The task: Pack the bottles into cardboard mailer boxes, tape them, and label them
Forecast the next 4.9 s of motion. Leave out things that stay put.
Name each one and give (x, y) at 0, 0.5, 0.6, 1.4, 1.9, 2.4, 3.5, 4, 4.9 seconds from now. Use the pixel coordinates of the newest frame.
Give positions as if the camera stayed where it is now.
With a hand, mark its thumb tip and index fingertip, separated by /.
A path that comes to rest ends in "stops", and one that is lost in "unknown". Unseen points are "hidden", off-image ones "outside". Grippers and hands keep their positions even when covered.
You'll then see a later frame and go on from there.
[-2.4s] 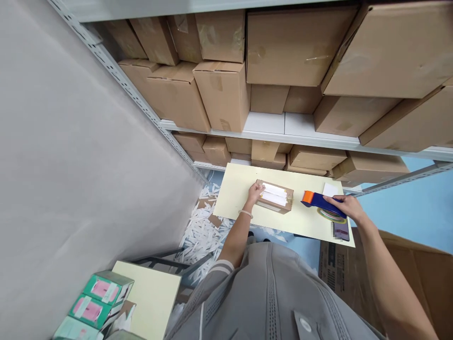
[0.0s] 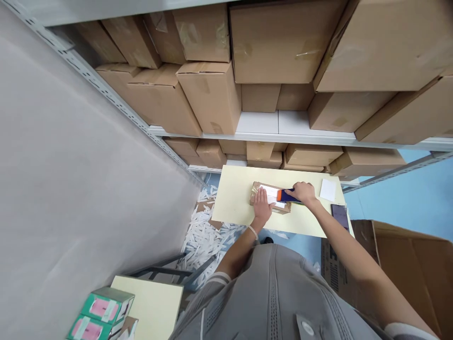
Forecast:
blue and orange tape dispenser: (291, 195) (296, 197) (297, 199) (310, 201) (308, 203) (307, 213) (320, 214) (310, 224) (337, 217)
left hand: (276, 201)/(268, 189) (284, 209)/(281, 194) (284, 209)/(281, 194) (282, 208)/(279, 195) (282, 208)/(279, 194) (281, 208)/(279, 194) (295, 193)/(301, 196) unknown
right hand: (284, 190)/(294, 193) (289, 193)/(298, 200) (293, 194)/(302, 202) (302, 198)/(308, 199) (301, 197)/(307, 201) (301, 204)/(308, 211) (328, 217)/(329, 224) (317, 225)/(321, 232) (339, 215)/(340, 220)

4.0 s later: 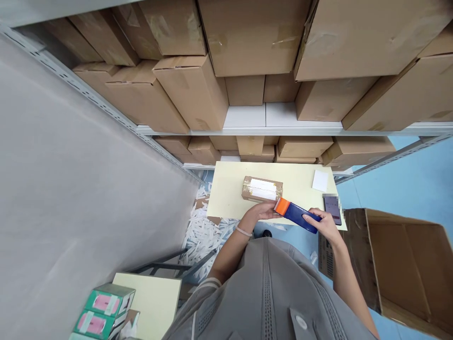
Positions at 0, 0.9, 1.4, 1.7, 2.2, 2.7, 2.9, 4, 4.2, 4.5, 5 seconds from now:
blue and orange tape dispenser: (297, 214) (323, 207) (319, 199) (316, 199) (317, 200) (316, 203) (316, 204) (299, 200) (304, 198) (302, 204) (296, 205)
right hand: (303, 216)/(307, 222) (325, 205)/(327, 209) (316, 196)/(327, 202) (314, 197)/(322, 202) (314, 198)/(322, 202) (313, 200)/(319, 203) (313, 201)/(319, 204) (298, 192)/(300, 197) (306, 190)/(304, 196) (311, 197)/(304, 200) (302, 206)/(303, 204)

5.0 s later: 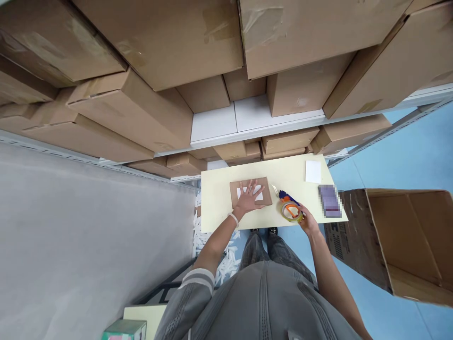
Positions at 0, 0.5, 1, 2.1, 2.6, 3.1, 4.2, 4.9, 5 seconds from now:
small cardboard mailer box: (251, 194) (253, 192) (255, 191) (245, 194) (246, 194) (250, 198) (251, 203) stops
blue and orange tape dispenser: (291, 207) (291, 215) (282, 207) (273, 200) (285, 237) (282, 231) (281, 220) (275, 219) (276, 219)
right hand: (297, 207)/(298, 204) (295, 219)/(297, 212) (281, 211)/(286, 206) (274, 199)/(277, 197) (288, 239)/(287, 234) (285, 232)/(283, 222) (275, 221)/(274, 214) (266, 222)/(266, 214) (269, 219)/(271, 214)

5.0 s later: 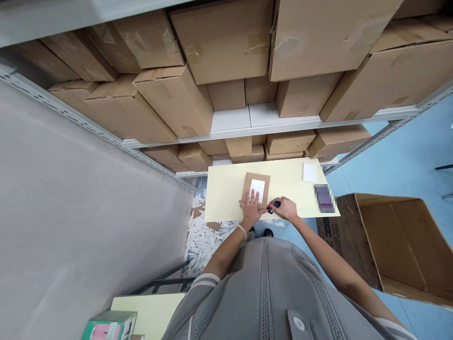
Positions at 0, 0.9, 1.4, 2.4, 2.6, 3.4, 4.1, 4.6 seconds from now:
blue and orange tape dispenser: (278, 206) (281, 202) (281, 199) (280, 189) (280, 197) (284, 203) (278, 195) (280, 200)
left hand: (266, 208)/(258, 192) (257, 216)/(266, 196) (269, 207)/(268, 187) unknown
right hand: (272, 205)/(273, 202) (282, 197)/(282, 196) (283, 200)/(285, 196) (278, 192)/(270, 188) (279, 203)/(273, 194) (274, 201)/(276, 194) (277, 199)/(272, 194) (279, 209)/(275, 205)

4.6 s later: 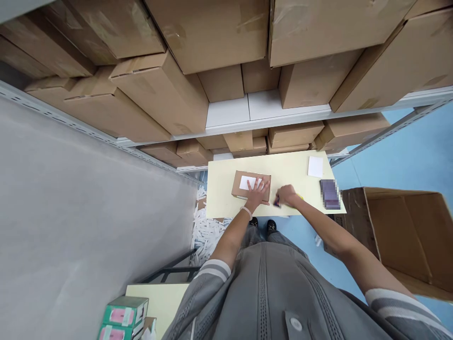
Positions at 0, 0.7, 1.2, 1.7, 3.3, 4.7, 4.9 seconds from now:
blue and orange tape dispenser: (283, 199) (295, 191) (291, 193) stops
left hand: (270, 203)/(269, 182) (271, 199)/(267, 178) (236, 182)/(227, 179) (233, 182)/(236, 185) (243, 190)/(238, 185) (254, 194)/(253, 182) (262, 185)/(260, 172)
right hand: (281, 209)/(278, 204) (291, 196)/(292, 184) (258, 184)/(262, 178) (261, 183)/(262, 187) (270, 186)/(271, 179) (259, 192)/(259, 180) (283, 189)/(290, 177)

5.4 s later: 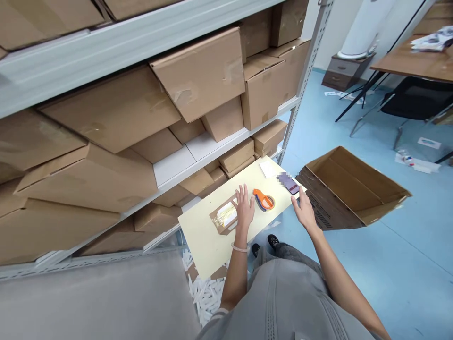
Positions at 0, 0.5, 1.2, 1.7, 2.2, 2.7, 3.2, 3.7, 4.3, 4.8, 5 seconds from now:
white label sheet: (268, 169) (268, 169) (267, 167) (267, 166) (272, 164) (273, 165) (271, 166) (279, 151) (283, 147) (266, 154) (256, 164)
left hand: (252, 197)/(245, 185) (249, 192)/(242, 183) (260, 190)/(252, 184) (267, 182)/(262, 177) (267, 164)/(267, 165) (272, 166)/(270, 162) (269, 164)/(262, 161) (273, 159)/(273, 158) (270, 153)/(267, 151) (267, 150)/(261, 144) (249, 157)/(250, 156)
right hand: (292, 198)/(300, 187) (276, 173)/(277, 160) (274, 175)/(266, 173) (268, 165)/(268, 166) (272, 156)/(273, 157) (276, 166)/(274, 168) (273, 156)/(271, 158) (286, 138)/(286, 140) (292, 136)/(292, 139) (272, 143)/(271, 147) (258, 152)/(255, 157)

